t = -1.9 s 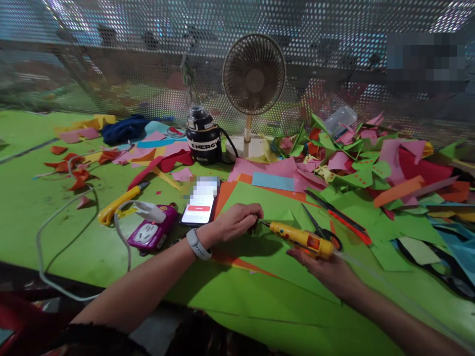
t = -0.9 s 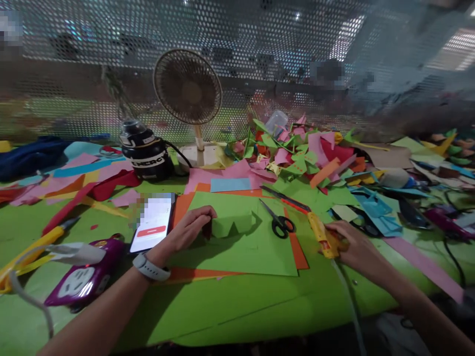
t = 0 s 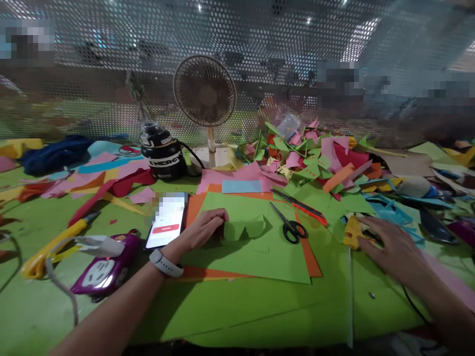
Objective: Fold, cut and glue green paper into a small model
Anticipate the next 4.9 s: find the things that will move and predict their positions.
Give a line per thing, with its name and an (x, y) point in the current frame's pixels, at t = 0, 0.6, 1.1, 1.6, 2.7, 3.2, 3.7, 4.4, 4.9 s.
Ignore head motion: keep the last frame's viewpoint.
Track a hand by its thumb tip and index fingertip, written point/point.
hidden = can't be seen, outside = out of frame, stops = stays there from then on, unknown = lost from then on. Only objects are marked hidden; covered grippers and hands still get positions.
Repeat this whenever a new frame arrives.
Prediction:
yellow hot glue gun: (354, 232) (332, 223) stops
small green paper model: (243, 228) (243, 230) (243, 229) (244, 225) (229, 228) (229, 227) (229, 227) (240, 232) (240, 231)
left hand: (225, 219)/(225, 227) (224, 221)/(224, 230) (224, 223)/(226, 229) (222, 214)/(224, 219) (224, 218)/(223, 225) (224, 218)/(223, 225) (224, 217)/(225, 223) (231, 235)/(231, 227) (235, 226)/(230, 229)
right hand: (356, 235)/(350, 220) (244, 204)/(241, 188) (228, 199)/(229, 187) (251, 177)/(234, 184) (231, 238)/(221, 219) (232, 243)/(221, 217) (233, 235)/(223, 214) (235, 221)/(236, 226) (238, 220)/(237, 224)

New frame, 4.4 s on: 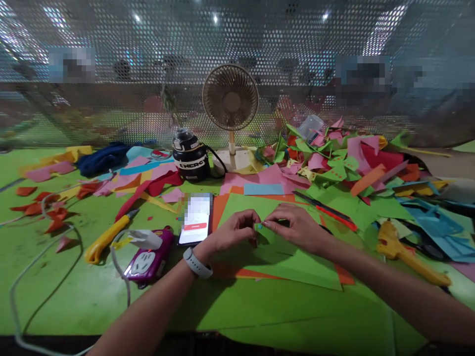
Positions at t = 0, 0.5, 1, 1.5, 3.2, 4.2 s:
yellow hot glue gun: (396, 247) (396, 247) (396, 247) (396, 247) hidden (300, 216)
small green paper model: (267, 233) (268, 232) (269, 234) (275, 222) stops
left hand: (259, 236)/(258, 227) (263, 227)/(258, 229) (268, 226)/(258, 234) (270, 227)/(263, 208) (265, 215)/(256, 204) (264, 216)/(258, 204)
right hand: (263, 222)/(263, 227) (265, 222)/(263, 226) (267, 222)/(261, 223) (275, 211)/(270, 213) unknown

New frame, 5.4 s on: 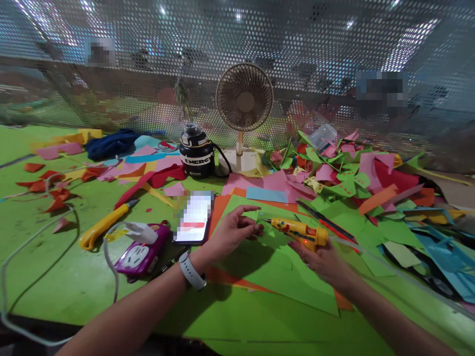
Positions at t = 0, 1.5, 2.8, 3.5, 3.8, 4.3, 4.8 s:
yellow hot glue gun: (303, 232) (409, 274) (402, 271) stops
left hand: (262, 227)/(259, 211) (262, 225)/(253, 212) (255, 231)/(249, 219) (259, 232)/(252, 220) stops
right hand: (288, 240)/(285, 241) (401, 271)/(396, 258) (246, 205)/(248, 193) (276, 200)/(261, 199) (261, 201)/(258, 194) (250, 203)/(251, 194) (270, 190)/(258, 189)

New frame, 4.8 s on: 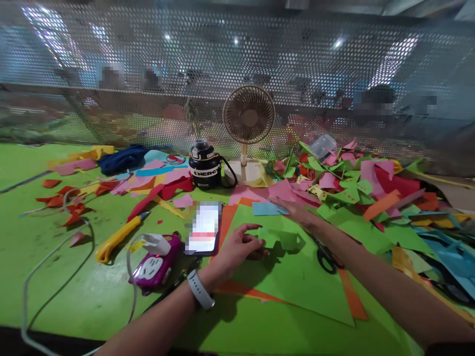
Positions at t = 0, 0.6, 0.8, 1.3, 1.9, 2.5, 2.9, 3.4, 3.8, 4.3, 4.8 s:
left hand: (269, 239)/(261, 229) (269, 237)/(260, 226) (269, 237)/(261, 226) (269, 237)/(261, 226) (270, 237)/(262, 226) (271, 239)/(263, 226) (275, 243)/(267, 230) (274, 240)/(268, 230) (276, 248)/(268, 228) (275, 246)/(267, 227) (275, 243)/(266, 228)
right hand: (276, 199)/(264, 198) (273, 253)/(261, 231) (271, 254)/(261, 232) (269, 256)/(260, 231) (268, 256)/(259, 231) (278, 239)/(268, 220) (280, 237)/(270, 217) (280, 240)/(271, 218) stops

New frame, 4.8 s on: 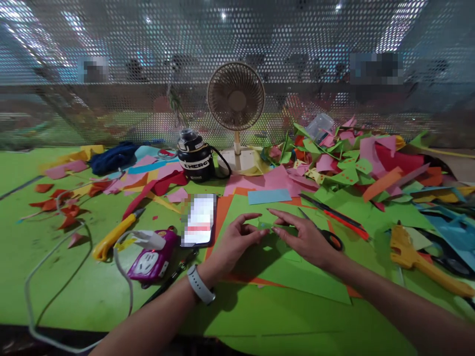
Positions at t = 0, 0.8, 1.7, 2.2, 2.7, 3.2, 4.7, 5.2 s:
small green paper model: (268, 228) (269, 229) (270, 230) (269, 230) (277, 217) (278, 222) (276, 186) (283, 188)
left hand: (269, 231)/(261, 217) (267, 229)/(259, 210) (268, 233)/(255, 210) (269, 232)/(255, 210) (256, 219)/(252, 210) (261, 224)/(260, 216) (258, 215)/(257, 226) (259, 218)/(257, 228)
right hand: (275, 228)/(266, 209) (276, 226)/(269, 205) (276, 225)/(269, 207) (276, 226)/(268, 208) (287, 213)/(280, 195) (288, 219)/(280, 201) (279, 182)/(276, 183) (345, 221)/(357, 239)

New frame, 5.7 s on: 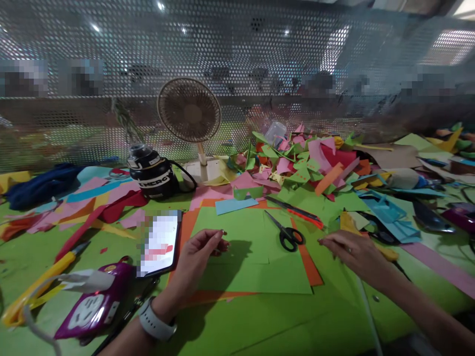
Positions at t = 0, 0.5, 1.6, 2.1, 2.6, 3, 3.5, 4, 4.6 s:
green paper square: (246, 250) (246, 250) (253, 252) (255, 254) (254, 257) (252, 250) (250, 246) (244, 245) (246, 250)
left hand: (225, 233)/(224, 237) (226, 233)/(225, 235) (228, 272)/(246, 250) (233, 271)/(241, 277) (237, 266)/(236, 275) (235, 262)/(229, 276) (232, 253)/(224, 269) (232, 244)/(225, 255) (247, 295)/(247, 249)
right hand: (323, 240)/(324, 249) (320, 238)/(316, 239) (272, 253)/(260, 253) (271, 256)/(264, 223) (276, 262)/(264, 249) (273, 249)/(270, 252) (273, 246)/(274, 251) (268, 295)/(252, 251) (267, 291)/(251, 245)

